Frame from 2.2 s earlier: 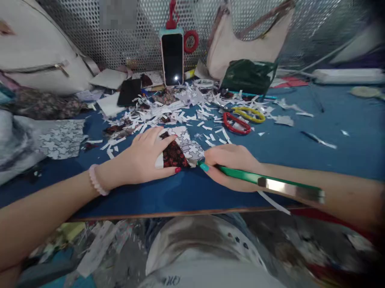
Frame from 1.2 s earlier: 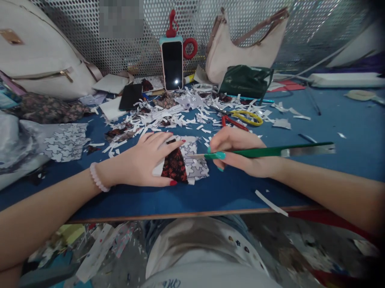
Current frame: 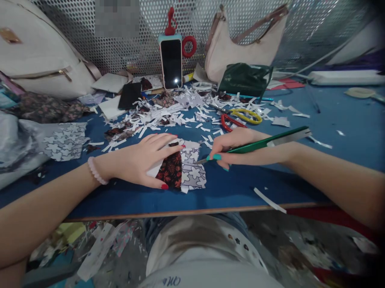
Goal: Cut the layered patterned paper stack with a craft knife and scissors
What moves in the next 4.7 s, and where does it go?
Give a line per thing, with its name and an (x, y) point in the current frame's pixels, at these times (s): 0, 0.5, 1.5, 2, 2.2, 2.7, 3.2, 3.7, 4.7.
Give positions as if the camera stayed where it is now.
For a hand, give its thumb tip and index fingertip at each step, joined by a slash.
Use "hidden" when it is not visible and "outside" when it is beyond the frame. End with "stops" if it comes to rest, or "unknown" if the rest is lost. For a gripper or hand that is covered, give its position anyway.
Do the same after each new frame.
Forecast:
green craft knife: (254, 146) (246, 157) (247, 154) (250, 150) (255, 147) (249, 151) (252, 148) (251, 150) (258, 146)
right hand: (217, 159)/(219, 166) (210, 163)/(205, 167) (211, 162)/(206, 165) (212, 162)/(211, 168) (216, 160)/(220, 167) (212, 161)/(208, 164) (215, 159)/(219, 168) (214, 160)/(211, 164) (220, 158)/(225, 168)

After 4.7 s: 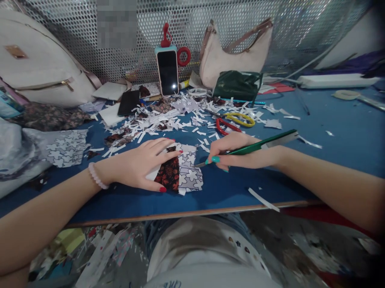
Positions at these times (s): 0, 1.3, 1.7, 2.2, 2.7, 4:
green craft knife: (249, 148) (220, 154) stops
red and yellow scissors: (231, 122) (231, 122) (231, 122) (231, 122) (228, 120) (242, 138)
layered patterned paper stack: (175, 170) (163, 148) (165, 149) (169, 140) (173, 153) (175, 156)
left hand: (163, 191)/(180, 153) (144, 140)/(169, 140) (161, 140)/(161, 137) (145, 130)/(151, 123) (151, 134)/(158, 131) (158, 129)/(163, 132)
right hand: (214, 161)/(220, 170) (172, 112)/(201, 122) (166, 139)/(168, 147) (224, 111)/(226, 117) (231, 117)/(234, 117) (225, 145)/(246, 146)

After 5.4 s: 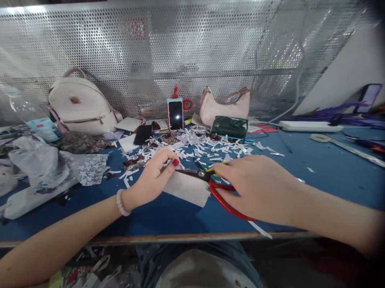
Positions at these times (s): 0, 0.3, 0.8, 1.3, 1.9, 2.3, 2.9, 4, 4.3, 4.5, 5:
red and yellow scissors: (215, 182) (217, 169) (221, 170) (226, 179) (222, 182) (219, 183) (217, 171) (229, 176) (221, 181) (218, 185) (224, 206)
layered patterned paper stack: (186, 186) (186, 181) (187, 182) (189, 186) (190, 189) (190, 189) (186, 183) (184, 176) (181, 176) (183, 183) (198, 206)
left hand: (176, 160)/(179, 167) (175, 160)/(180, 164) (182, 162)/(185, 164) (181, 171)/(189, 173) (179, 168)/(191, 168) (180, 165)/(191, 165) (181, 159)/(189, 155) (176, 165)/(176, 156) (172, 162)/(173, 149) (176, 174)/(182, 153) (194, 196)/(194, 194)
right hand: (214, 183)/(224, 183) (214, 172)/(221, 170) (216, 171)/(222, 170) (217, 182)/(224, 180) (216, 184)/(224, 180) (219, 181)/(223, 182) (225, 162)/(222, 168) (227, 178)/(230, 170) (216, 180)/(225, 182) (213, 186)/(222, 188) (205, 201)/(210, 201)

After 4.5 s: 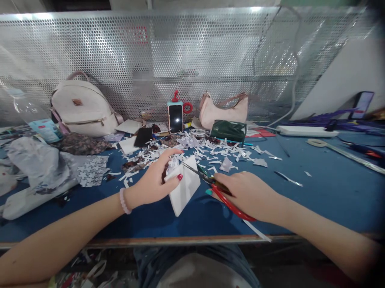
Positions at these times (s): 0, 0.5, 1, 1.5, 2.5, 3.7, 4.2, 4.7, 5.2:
red and yellow scissors: (218, 186) (222, 206) (253, 187) (242, 212) (245, 174) hidden (276, 194) (262, 194) (258, 193)
layered patterned paper stack: (183, 185) (198, 207) (218, 191) (207, 188) (208, 185) (198, 198) stops
left hand: (177, 176)/(182, 155) (194, 197)/(194, 196) (216, 201)/(215, 198) (210, 160)/(202, 166) (211, 180)/(199, 184) (211, 175)/(217, 182) (212, 175)/(221, 181) (213, 177)/(222, 183) (216, 176)/(221, 183)
right hand: (212, 188)/(222, 191) (205, 203)/(210, 204) (241, 184)/(246, 189) (226, 200)/(225, 204) (219, 186)/(227, 181) unknown

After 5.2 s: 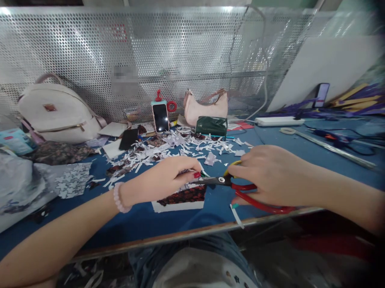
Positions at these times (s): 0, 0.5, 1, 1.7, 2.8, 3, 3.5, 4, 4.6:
red and yellow scissors: (235, 183) (232, 181) (230, 181) (227, 182) (223, 182) (223, 182) (221, 181) (216, 181) (212, 183)
left hand: (194, 173)/(200, 178) (196, 173)/(199, 178) (194, 173)/(199, 178) (195, 173)/(199, 178) (195, 171)/(180, 177) stops
right hand: (230, 197)/(238, 179) (228, 199)/(238, 176) (227, 200)/(236, 177) (222, 204)/(233, 176) (218, 201)/(230, 175) (218, 202)/(231, 176) (217, 202)/(228, 176) (211, 201)/(225, 175) (203, 202)/(220, 176)

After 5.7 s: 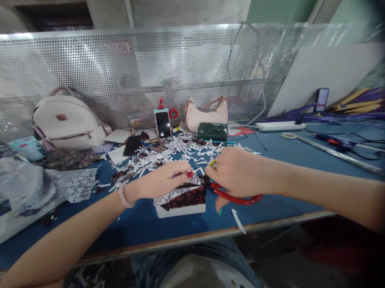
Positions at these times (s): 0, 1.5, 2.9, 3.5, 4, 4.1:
green craft knife: hidden (191, 170) (201, 176) (192, 184) (195, 184) (195, 184)
red and yellow scissors: (214, 185) (207, 179) (210, 157) stops
layered patterned paper stack: (180, 198) (180, 195) (163, 213) (170, 217) (176, 215) (176, 215)
left hand: (194, 173)/(181, 181) (155, 154)/(164, 155) (165, 179)/(167, 185) (169, 191)/(174, 179) (170, 209)/(183, 187) (170, 209)/(183, 186)
right hand: (211, 207)/(222, 176) (200, 194)/(210, 174) (197, 172)/(199, 174) (192, 182)/(189, 183) (194, 186)/(197, 181) (194, 186)/(198, 181)

